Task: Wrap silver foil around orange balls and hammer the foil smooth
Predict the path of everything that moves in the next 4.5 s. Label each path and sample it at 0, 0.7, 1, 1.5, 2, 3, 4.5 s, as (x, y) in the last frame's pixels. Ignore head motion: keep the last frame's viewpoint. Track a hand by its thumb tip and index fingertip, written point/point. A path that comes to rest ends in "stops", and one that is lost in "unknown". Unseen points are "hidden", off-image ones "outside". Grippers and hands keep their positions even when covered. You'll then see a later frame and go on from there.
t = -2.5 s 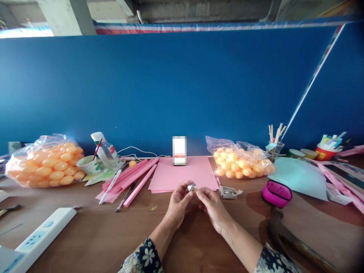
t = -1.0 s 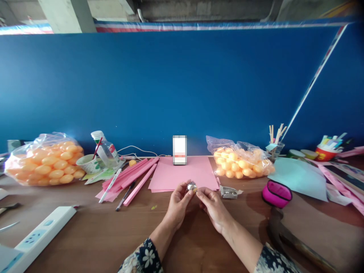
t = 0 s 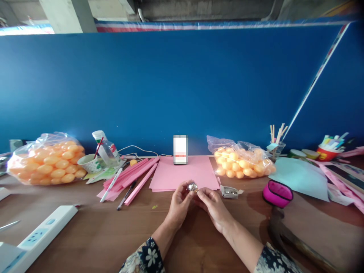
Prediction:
right hand: (198, 191)/(198, 196) (199, 192)/(198, 194) (198, 192)/(198, 194) (201, 190)/(200, 193) (197, 192)/(199, 193) (194, 196)/(196, 192) (195, 198)/(194, 189)

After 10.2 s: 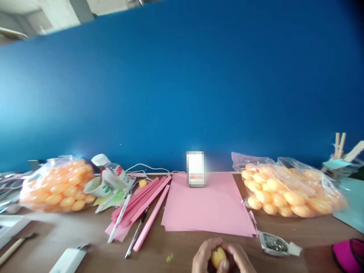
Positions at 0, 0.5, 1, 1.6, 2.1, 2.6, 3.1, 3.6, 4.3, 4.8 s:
orange ball partly covered in silver foil: (219, 260) (219, 263) (219, 262) (218, 260) (217, 257) (217, 258) (218, 255) (219, 256) (221, 254) (218, 251)

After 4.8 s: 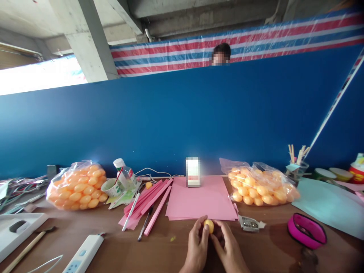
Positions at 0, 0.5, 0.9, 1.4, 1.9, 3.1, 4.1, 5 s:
left hand: (208, 225)/(209, 217) (211, 227)/(210, 218) (211, 227)/(211, 218) (212, 229)/(210, 216) (214, 233)/(207, 214) (216, 235)/(209, 217) (214, 233)/(211, 218) (216, 236)/(209, 217)

